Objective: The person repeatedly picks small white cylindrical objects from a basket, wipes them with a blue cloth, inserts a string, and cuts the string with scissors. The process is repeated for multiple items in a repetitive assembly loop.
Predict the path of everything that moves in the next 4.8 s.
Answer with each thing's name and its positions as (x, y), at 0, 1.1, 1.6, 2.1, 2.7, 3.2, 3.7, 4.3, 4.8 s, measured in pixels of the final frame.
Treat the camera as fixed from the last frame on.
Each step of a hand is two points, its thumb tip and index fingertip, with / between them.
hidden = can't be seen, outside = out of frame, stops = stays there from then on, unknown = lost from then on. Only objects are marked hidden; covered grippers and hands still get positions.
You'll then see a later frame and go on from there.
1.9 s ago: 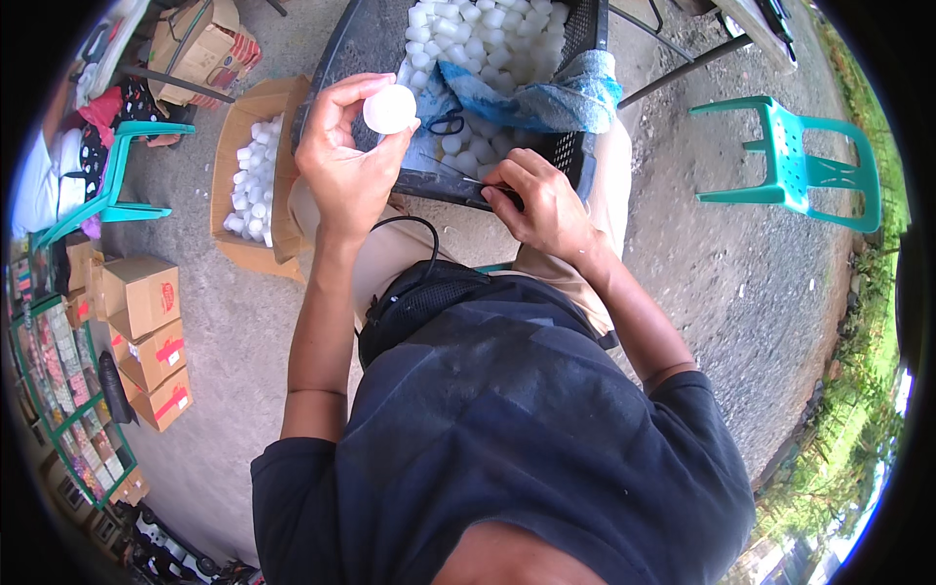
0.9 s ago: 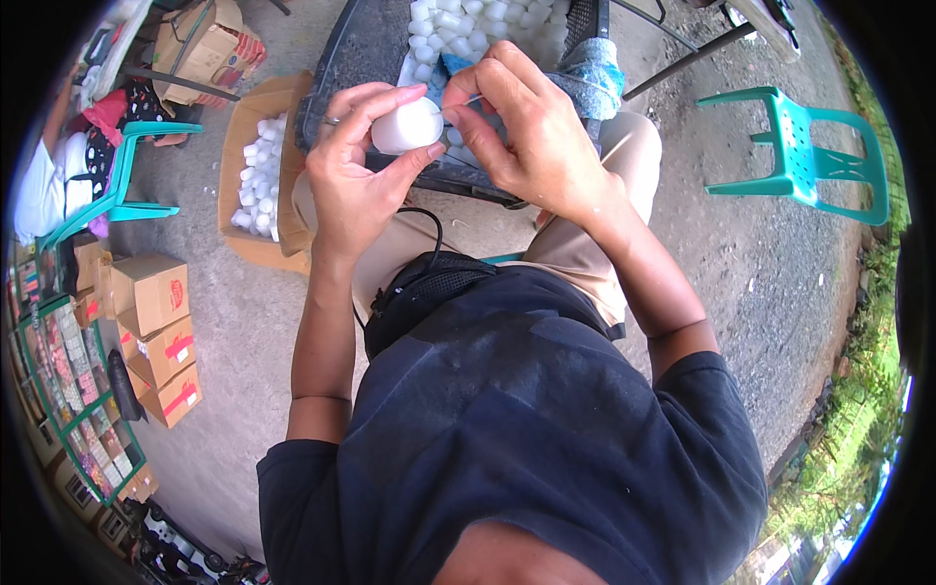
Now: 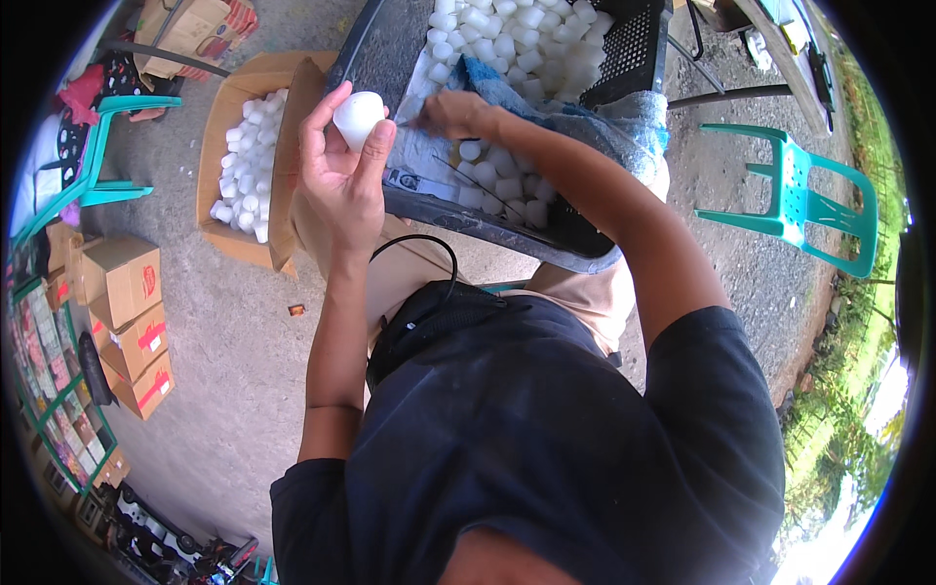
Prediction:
white cylindrical candle: (360, 118) (353, 120) (353, 140) (351, 117) (351, 99) (348, 106) (398, 120) (441, 165) (442, 149)
thin metal rod: hidden (435, 159) (436, 175) (450, 186) (468, 182) (468, 189) (471, 178) hidden hidden
white wick string: hidden (646, 235) (638, 241) (532, 226) (580, 231) (577, 235) (547, 202) (548, 141) (522, 155)
left hand: (384, 124)/(352, 90) (304, 105)/(354, 68) (349, 126)/(363, 72) (331, 97)/(362, 84) (331, 80)/(348, 67) (315, 86)/(340, 76) (363, 93)/(407, 84) (462, 109)/(467, 102) (506, 133)/(496, 141)
right hand: (420, 125)/(435, 127) (504, 198)/(459, 171) (492, 210)/(461, 193) (515, 225)/(523, 202) (551, 246)/(566, 238) (544, 243)/(558, 237) (505, 203)/(525, 200) (544, 150)/(556, 157) (525, 175)/(532, 167)

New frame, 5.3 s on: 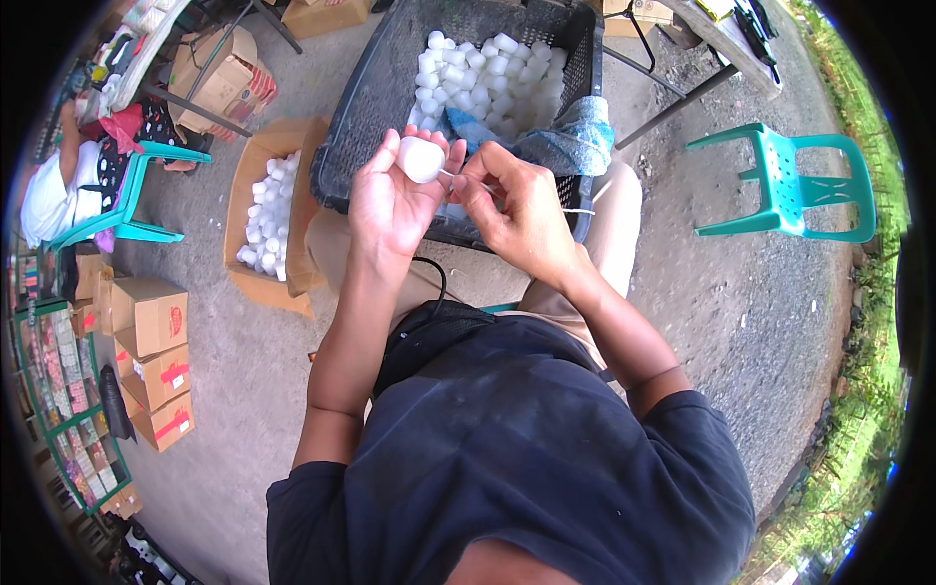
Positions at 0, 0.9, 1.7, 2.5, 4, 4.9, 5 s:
white cylindrical candle: (420, 159) (418, 169) (358, 139) (448, 187) (449, 204) (456, 213) (463, 227)
white wick string: (450, 175) (453, 179) (428, 193) (469, 214) (476, 233) (477, 244) (482, 255)
left hand: (380, 130)/(406, 129) (400, 162)/(408, 143) (363, 147)/(352, 116) (432, 151)/(443, 150) (450, 165)/(447, 164) stops
right hand: (467, 189)/(477, 186) (473, 196)/(457, 172) (387, 159)/(366, 107) (470, 164)/(467, 157) (468, 168)/(473, 160) (461, 175)/(461, 169) (465, 179)/(466, 171)

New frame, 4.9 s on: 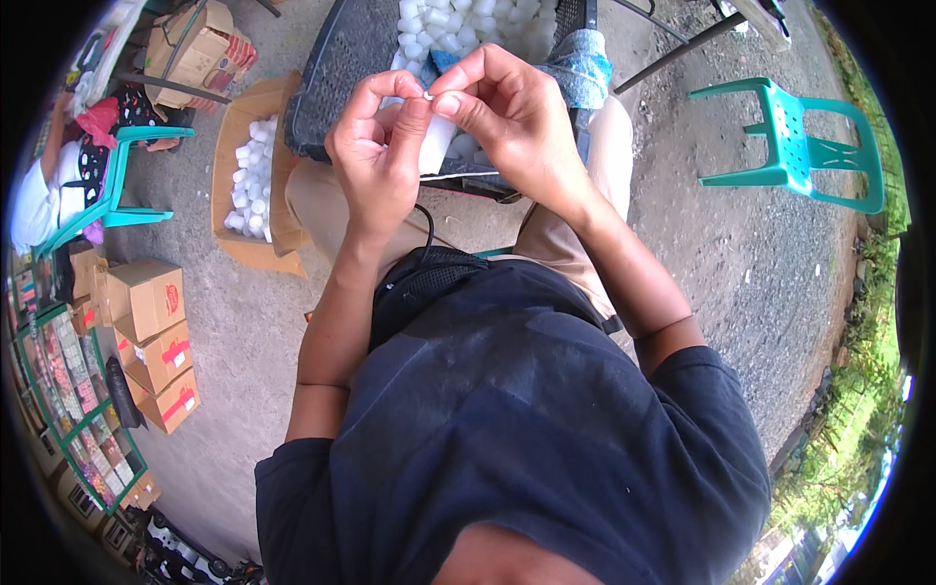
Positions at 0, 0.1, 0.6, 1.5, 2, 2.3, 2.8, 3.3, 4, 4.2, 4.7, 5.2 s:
white cylindrical candle: (434, 143) (443, 158) (411, 90) (306, 96) (338, 92) (393, 81) (410, 93) (415, 106) (314, 67) (321, 85) (144, 150) (151, 139)
blue-handled scissors: hidden hidden hidden hidden (410, 98) outside (521, 13) (496, 30) (411, 140) (422, 137) (477, 175) outside
white wick string: (461, 175) (467, 188) (489, 154) (421, 160) (388, 164) (427, 193) (414, 169) (388, 130) (353, 77) (348, 114) (322, 167) (340, 33)
left hand: (426, 95)/(419, 90) (425, 96)/(427, 89) (367, 58)/(381, 60) (296, 98)/(324, 79) (338, 95)/(341, 80) (394, 87)/(396, 70) (410, 104)/(413, 83) (409, 106)/(418, 82) (294, 80)/(324, 46) (308, 98)/(334, 85) (129, 168)/(156, 124) (135, 160)/(158, 142)
right hand: (438, 101)/(438, 95) (442, 104)/(444, 96) (448, 88)/(457, 78) (429, 109)/(420, 104) (426, 95)/(412, 84) (427, 33)/outside (479, 50)/outside (469, 77)/outside (417, 113)/(381, 157) (410, 109)/(396, 142) (478, 219)/(452, 182) outside

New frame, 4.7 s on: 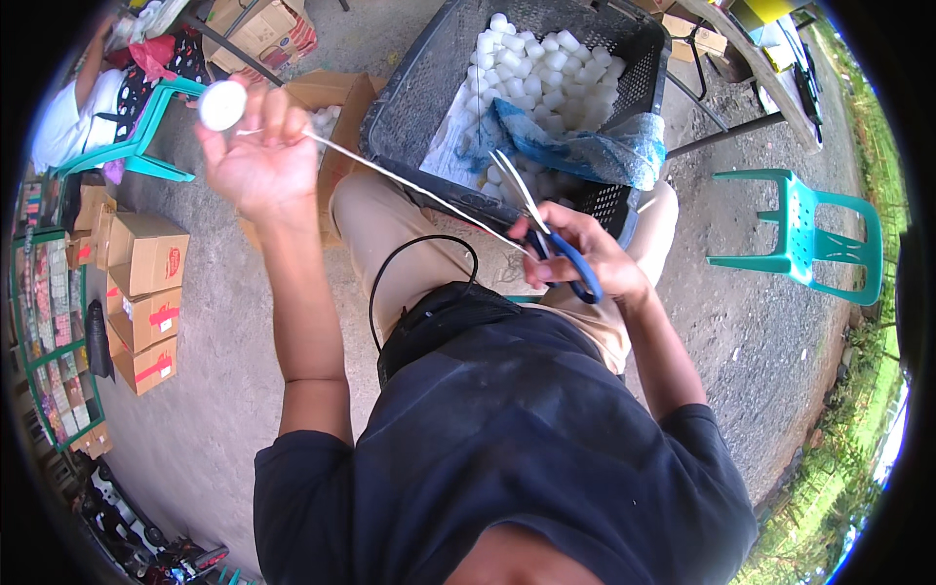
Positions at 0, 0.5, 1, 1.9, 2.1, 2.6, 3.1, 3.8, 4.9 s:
blue-handled scissors: (547, 234) (688, 54) (559, 92) hidden hidden hidden hidden hidden hidden
white wick string: (417, 190) (452, 61) (451, 118) (540, 184) (512, 183) (507, 199) (505, 151) (475, 174) (621, 134)
blue cloth: (575, 151) (575, 151) (575, 151) (575, 151) (581, 147) (575, 158) (564, 158) (573, 159) (587, 171)
left hand: (198, 118)/(246, 82) (193, 112)/(222, 102) (291, 109)/(303, 116) (482, 169)/(471, 167) (465, 188)/(456, 187) (479, 193)/(468, 190) (463, 154)/(463, 154) (441, 124)/(442, 119) (497, 91)/(512, 80)
right hand: (541, 274)/(521, 233) (667, 68)/(655, 41) (562, 107)/(564, 85) (496, 115)/(490, 106) (497, 128)/(493, 118) (498, 184)/(487, 176) (493, 135)/(484, 127) (458, 160)/(451, 134) (526, 94)/(515, 106)

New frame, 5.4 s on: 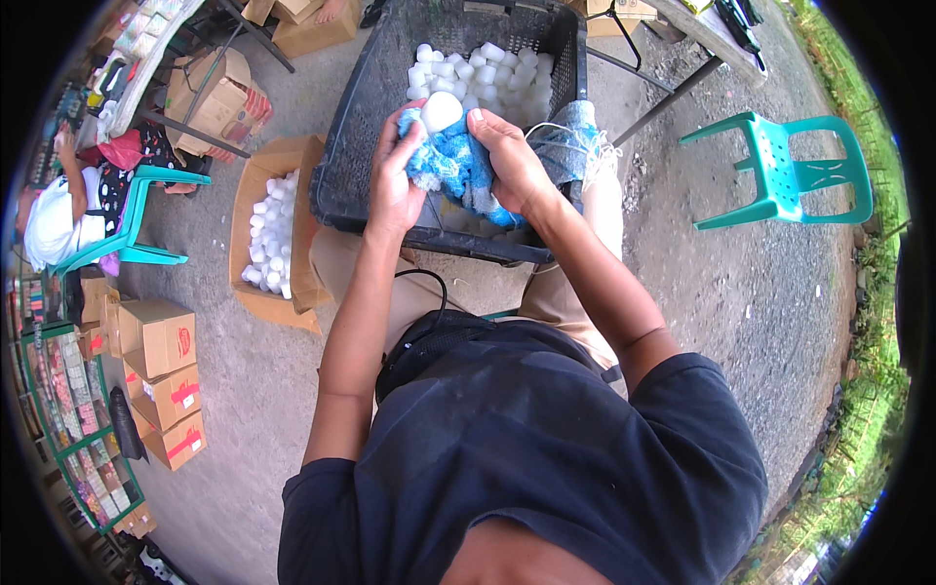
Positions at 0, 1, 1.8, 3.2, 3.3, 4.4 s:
white cylindrical candle: (442, 111) (433, 152) (380, 118) (363, 177) (358, 175) (419, 205)
white wick string: (547, 129) (545, 127) (539, 129) (460, 195) (459, 194) (509, 218)
blue cloth: (461, 164) (479, 189) (522, 167) (544, 162) stops
left hand: (421, 125)/(423, 105) (422, 153)/(426, 136) (357, 133)/(392, 114) (349, 139)/(367, 143) (340, 137)/(357, 140) (400, 204)/(422, 170)
right hand: (470, 114)/(451, 125) (444, 123)/(441, 128) (391, 150)/(412, 115) (568, 250)/(570, 243) (579, 253)/(581, 247) (474, 165)/(477, 152)

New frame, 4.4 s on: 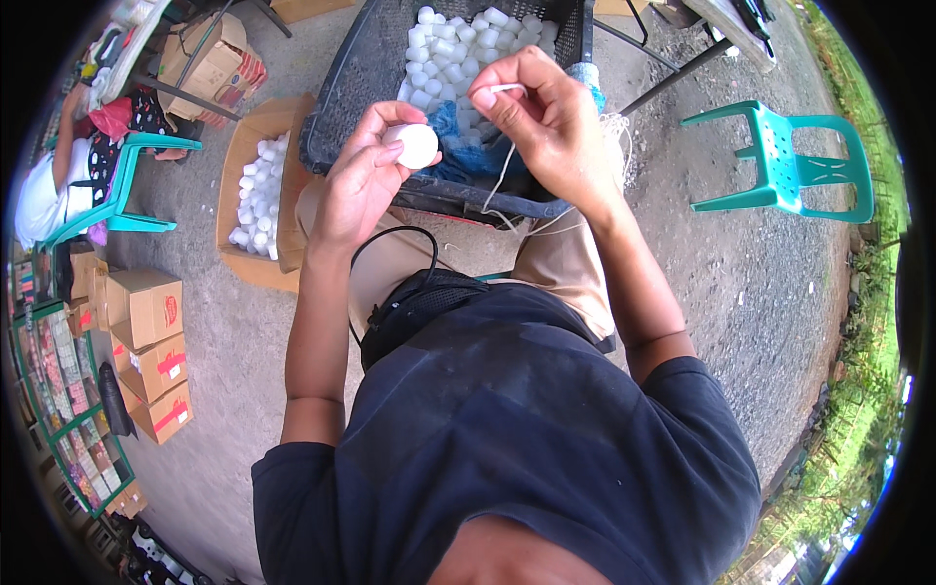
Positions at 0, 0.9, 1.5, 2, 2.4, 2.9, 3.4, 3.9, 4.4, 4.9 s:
white cylindrical candle: (412, 145) (390, 155) (391, 170) (399, 174) (386, 170) (371, 165) (371, 162) (370, 162) (371, 158) (382, 158)
white wick string: (507, 158) (484, 149) (478, 164) (461, 168) (427, 177) (414, 173) (434, 175) (405, 163) (408, 161) (429, 165)
left hand: (392, 142)/(417, 110) (348, 138)/(394, 130) (356, 154)/(390, 140) (371, 157)/(396, 144) (347, 154)/(375, 150) (359, 162)/(358, 141) (348, 162)/(357, 138) (353, 166)/(353, 134) (373, 169)/(348, 131) (396, 173)/(356, 135)
right hand: (473, 101)/(476, 90) (466, 161)/(456, 149) (443, 159)/(431, 153) (431, 166)/(431, 148) (417, 189)/(422, 142) (437, 190)/(443, 181) (420, 182)/(427, 171) (414, 172)/(420, 168) (413, 171)/(426, 167) (434, 178)/(442, 170)

